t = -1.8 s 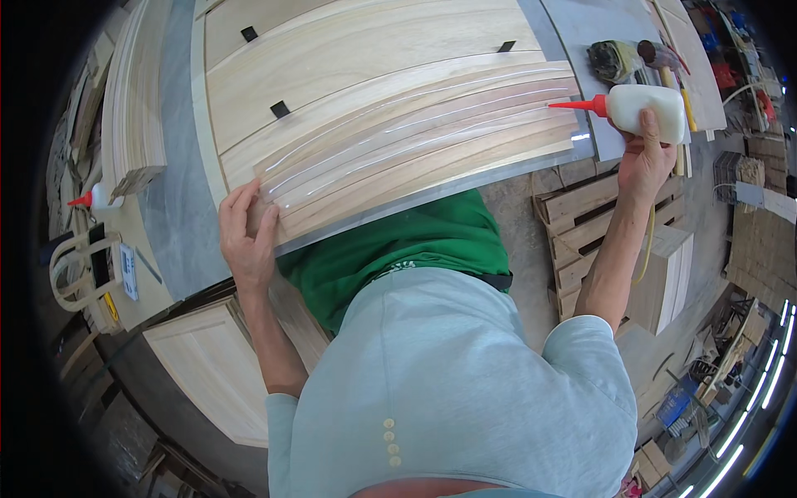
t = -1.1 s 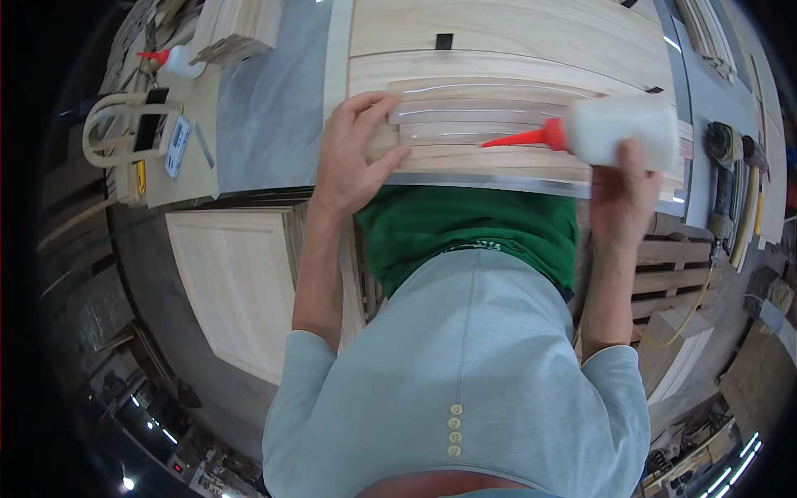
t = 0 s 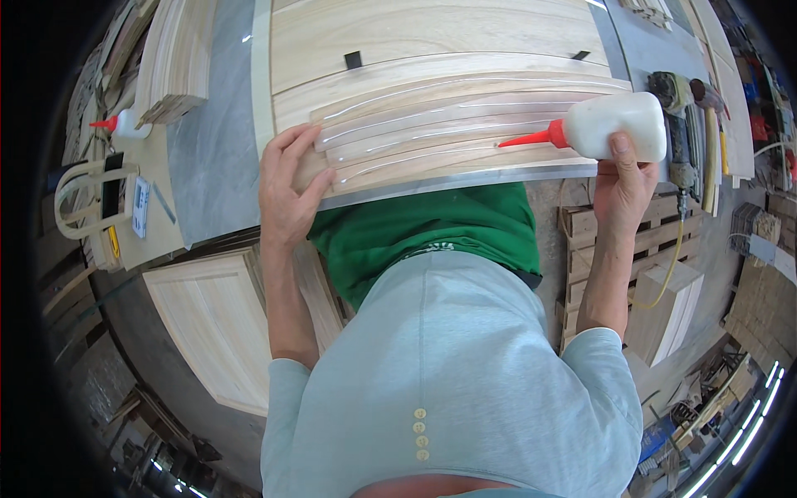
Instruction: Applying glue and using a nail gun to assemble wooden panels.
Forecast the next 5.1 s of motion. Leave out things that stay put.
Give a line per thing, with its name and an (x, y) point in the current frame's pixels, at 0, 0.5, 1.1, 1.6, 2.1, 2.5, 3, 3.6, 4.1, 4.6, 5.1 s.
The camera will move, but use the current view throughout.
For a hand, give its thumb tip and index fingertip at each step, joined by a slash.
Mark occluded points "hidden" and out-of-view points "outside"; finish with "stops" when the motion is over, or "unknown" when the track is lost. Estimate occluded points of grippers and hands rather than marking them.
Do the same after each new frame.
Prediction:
white glue bottle with red nozzle: (610, 127) (685, 157) (736, 180) (700, 49) (670, 34) (658, 18) stops
long pale wooden strip: (479, 82) (479, 82) (479, 82) (479, 82) (479, 82) (487, 93) (434, 47) (318, 84) (311, 74) (307, 83) (319, 84)
left hand: (326, 174)/(317, 130) (320, 178)/(313, 132) (320, 178)/(312, 132) (320, 181)/(313, 131) (319, 182)/(311, 130) (326, 160)/(318, 121) (255, 190)/(241, 178) (309, 249)/(303, 246) (313, 222)/(313, 221) (314, 217)/(312, 221) (302, 211)/(294, 209)
right hand: (618, 136)/(624, 113) (682, 158)/(687, 143) (740, 189)/(736, 169) (693, 60)/(702, 45) (647, 28)/(645, 15) (641, 95)/(641, 92) outside outside outside stops

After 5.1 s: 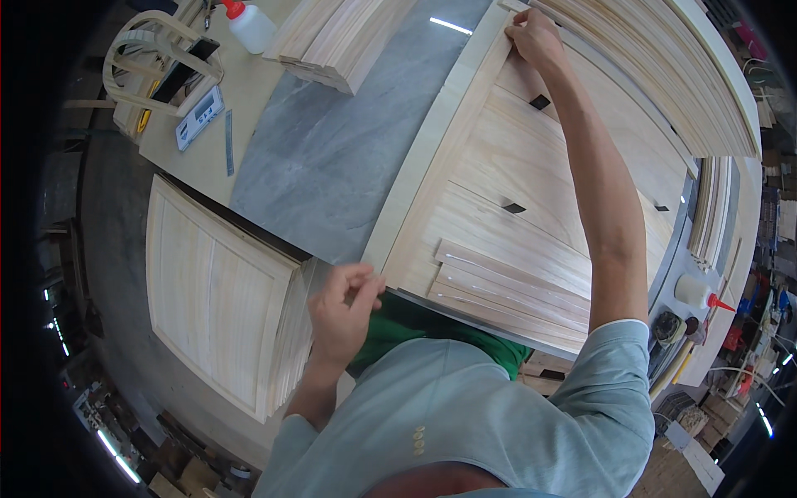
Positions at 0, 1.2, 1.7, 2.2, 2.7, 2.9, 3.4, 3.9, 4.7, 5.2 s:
olive pneumatic nail gun: (665, 340) (665, 340) (682, 356) (671, 101) (580, 40) (591, 51) (652, 324) (532, 375) (576, 372) (586, 370)
left hand: (380, 279)/(373, 272) (486, 38)/(485, 18) (499, 56)/(497, 39) (504, 61)/(499, 43) (504, 65)/(499, 45) (507, 66)/(503, 46) (455, 172)/(472, 150) (387, 270)/(416, 253) (476, 140)/(478, 130) (452, 167)/(450, 163)
right hand: (507, 26)/(518, 19) (672, 332)/(684, 330) (674, 346)/(682, 342) (665, 92)/(664, 99) (564, 14)/(573, 26) (580, 23)/(589, 34) (664, 311)/(666, 301) (547, 363)/(557, 349) (570, 367)/(576, 364) (580, 370)/(586, 363)

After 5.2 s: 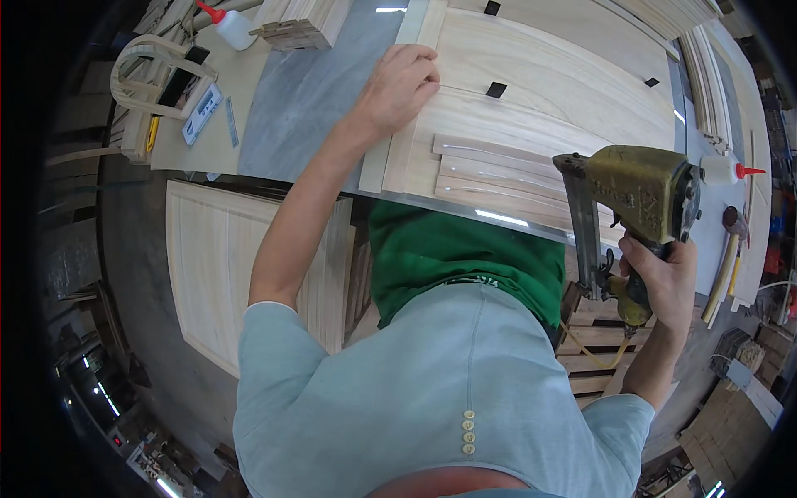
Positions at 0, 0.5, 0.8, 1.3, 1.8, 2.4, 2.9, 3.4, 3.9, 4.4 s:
olive pneumatic nail gun: (626, 218) (618, 219) (617, 218) (616, 218) (616, 220) (615, 223) (594, 219) (594, 218) (498, 193) (495, 197)
left hand: (431, 83)/(429, 80) (432, 88)/(431, 82) (432, 88)/(431, 82) (431, 90)/(432, 83) (430, 91)/(431, 84) (398, 168)/(414, 137) (388, 192)/(410, 166) (386, 188)/(410, 165) (395, 184)/(418, 158) (399, 188)/(421, 162)

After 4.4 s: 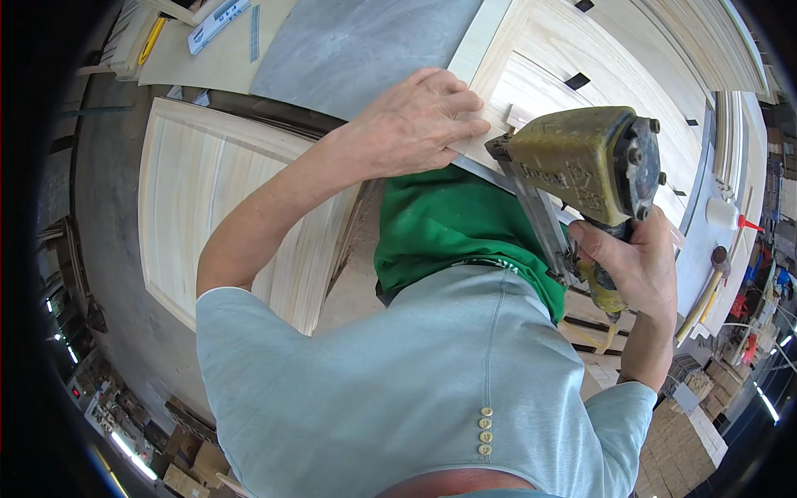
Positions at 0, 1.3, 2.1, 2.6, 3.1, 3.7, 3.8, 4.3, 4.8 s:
olive pneumatic nail gun: (580, 189) (671, 159) (667, 107) (671, 53) outside outside outside (599, 23) (589, 57)
left hand: (445, 148)/(482, 127) (443, 152)/(476, 115) (443, 159)/(465, 113) (441, 163)/(464, 114) unknown
right hand: (573, 227)/(584, 204) (672, 182)/(666, 175) (683, 104)/(678, 112) (679, 45)/(672, 54) outside outside outside outside/(590, 5) (579, 45)/(590, 56)

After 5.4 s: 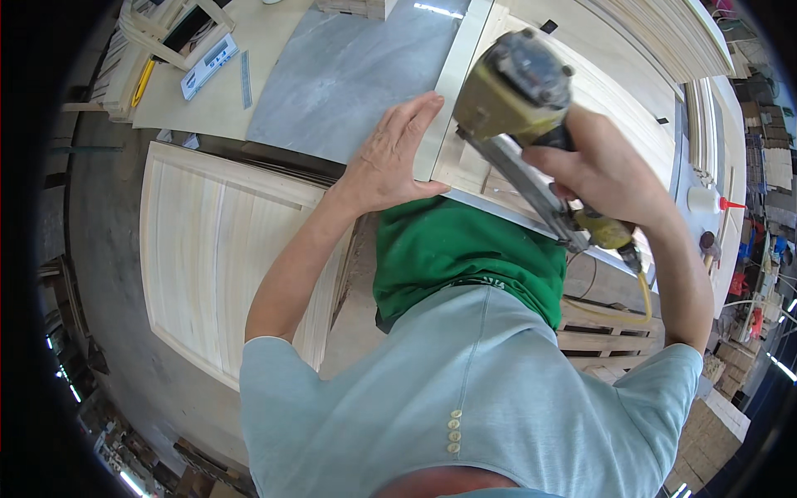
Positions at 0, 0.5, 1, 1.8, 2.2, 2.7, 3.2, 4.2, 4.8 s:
olive pneumatic nail gun: (529, 131) (693, 220) (696, 250) (685, 255) stops
long pale wooden strip: (529, 213) (529, 213) (529, 213) (529, 213) (529, 213) (609, 235) (659, 168) (613, 32) (610, 33)
left hand: (439, 181)/(439, 99) (435, 184)/(443, 107) (432, 169)/(432, 113) (473, 25)/(480, 12) (470, 25)/(473, 10) (472, 215)/(474, 176) (488, 119)/(492, 92) outside outside
right hand: (528, 147)/(537, 135) (699, 230)/(697, 232) (682, 256)/(698, 248) (658, 250)/(664, 243) (656, 248)/(660, 240) (648, 266)/(647, 260) (685, 235)/(685, 227) (664, 92)/(661, 95) (658, 88)/(655, 90)

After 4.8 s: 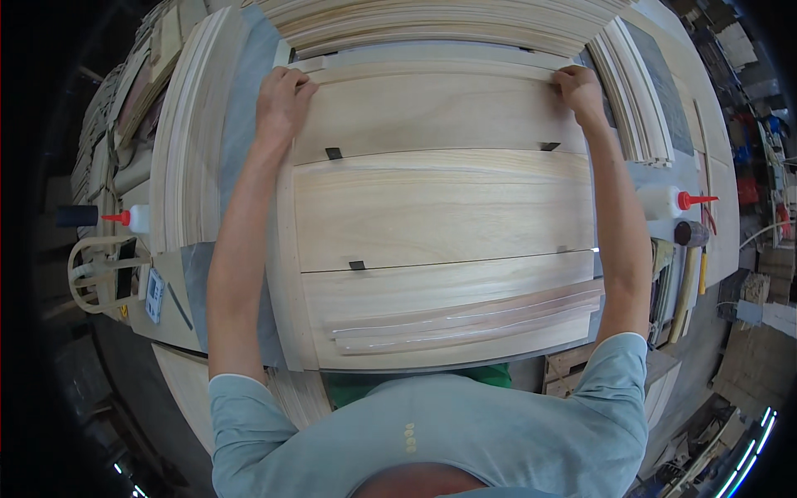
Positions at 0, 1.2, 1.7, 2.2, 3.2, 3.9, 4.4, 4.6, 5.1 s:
olive pneumatic nail gun: (658, 268) (658, 268) (648, 277) (661, 188) (546, 122) (333, 75) (454, 67) (503, 78) (670, 296)
left hand: (312, 86)/(305, 82) (447, 102)/(423, 64) (456, 99)/(433, 62) (455, 103)/(432, 65) (319, 96)/(311, 71) (311, 102)/(311, 80) (308, 102)/(308, 80) (309, 100)/(310, 78) (302, 98)/(289, 76)
right hand: (554, 74)/(554, 76) (654, 198)/(656, 181) (638, 280)/(660, 260) (651, 158)/(651, 168) (580, 86)/(589, 93) (344, 54)/(363, 56) (471, 41)/(489, 52) (507, 47)/(524, 60) (673, 252)/(677, 246)

